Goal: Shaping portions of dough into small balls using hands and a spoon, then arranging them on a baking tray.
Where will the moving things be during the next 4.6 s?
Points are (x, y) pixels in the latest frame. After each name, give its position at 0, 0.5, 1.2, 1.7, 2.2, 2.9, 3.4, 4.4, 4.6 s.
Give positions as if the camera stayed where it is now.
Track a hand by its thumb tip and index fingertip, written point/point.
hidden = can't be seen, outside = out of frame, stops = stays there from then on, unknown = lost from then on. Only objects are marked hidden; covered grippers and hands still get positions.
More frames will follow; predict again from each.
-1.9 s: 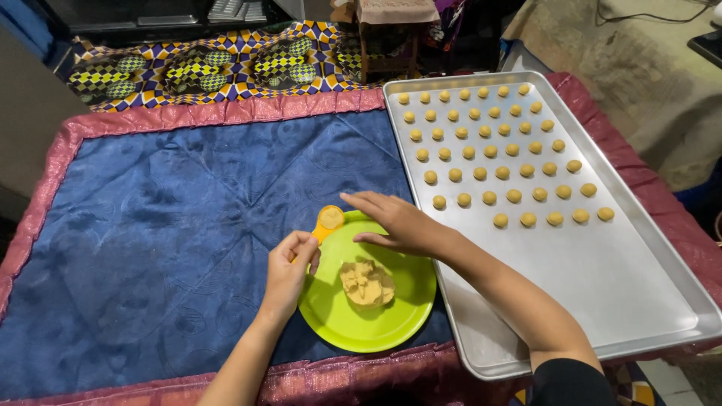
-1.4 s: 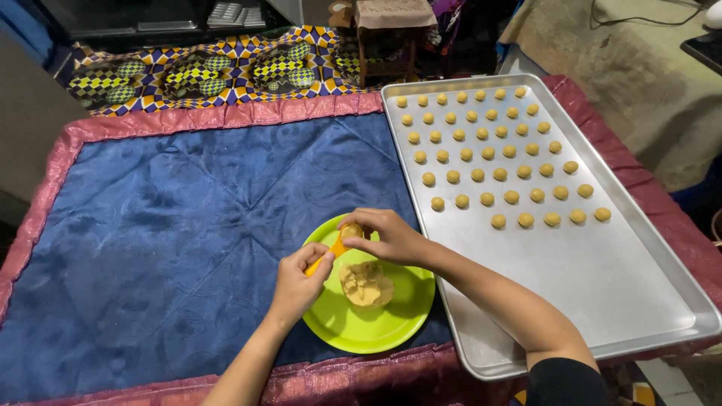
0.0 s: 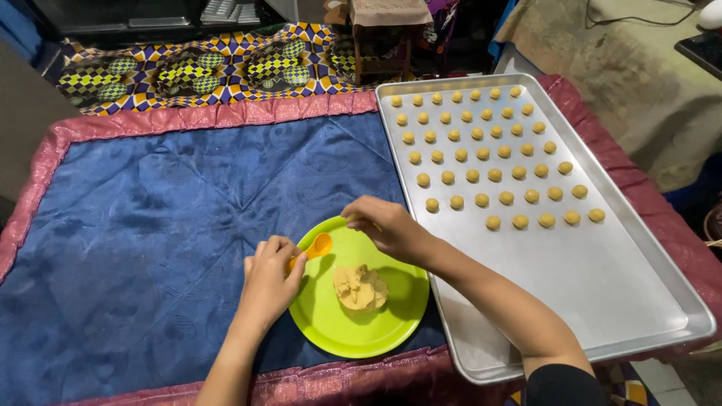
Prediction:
small portion of yellow dough: hidden (356, 217) (327, 235) hidden hidden hidden hidden hidden hidden
left hand: (304, 257)/(300, 260) (304, 268)/(302, 264) (307, 226)/(314, 121) (357, 162)/(370, 159) (381, 239)/(434, 181) (363, 182)/(402, 160) (389, 219)/(423, 178) (409, 207)/(437, 180) (375, 181)/(413, 161)
right hand: (350, 225)/(341, 211) (360, 226)/(337, 204) (330, 234)/(327, 221) (339, 242)/(342, 173) (374, 274)/(330, 200) (368, 296)/(320, 220) (370, 264)/(331, 197) (382, 260)/(341, 186) (365, 297)/(319, 223)

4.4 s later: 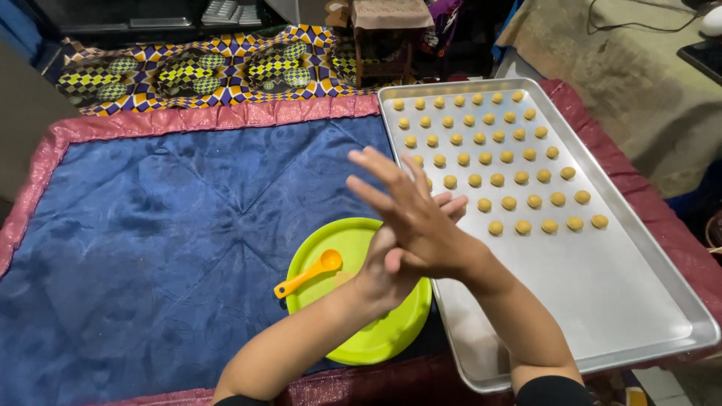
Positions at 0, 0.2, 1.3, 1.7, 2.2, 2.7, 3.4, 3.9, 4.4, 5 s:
left hand: (411, 215)/(440, 187) (378, 187)/(415, 168) (424, 239)/(438, 196) (391, 222)/(430, 184) (396, 254)/(426, 191) (389, 214)/(415, 187) (402, 239)/(444, 199) (392, 221)/(427, 194) (387, 201)/(415, 182) (384, 223)/(424, 186)
right hand: (384, 268)/(344, 192) (367, 306)/(321, 229) (381, 279)/(336, 210) (378, 280)/(332, 204) (372, 276)/(335, 206) (375, 289)/(332, 214) (375, 279)/(335, 211) (378, 257)/(345, 196) (381, 259)/(349, 189) (366, 315)/(316, 243)

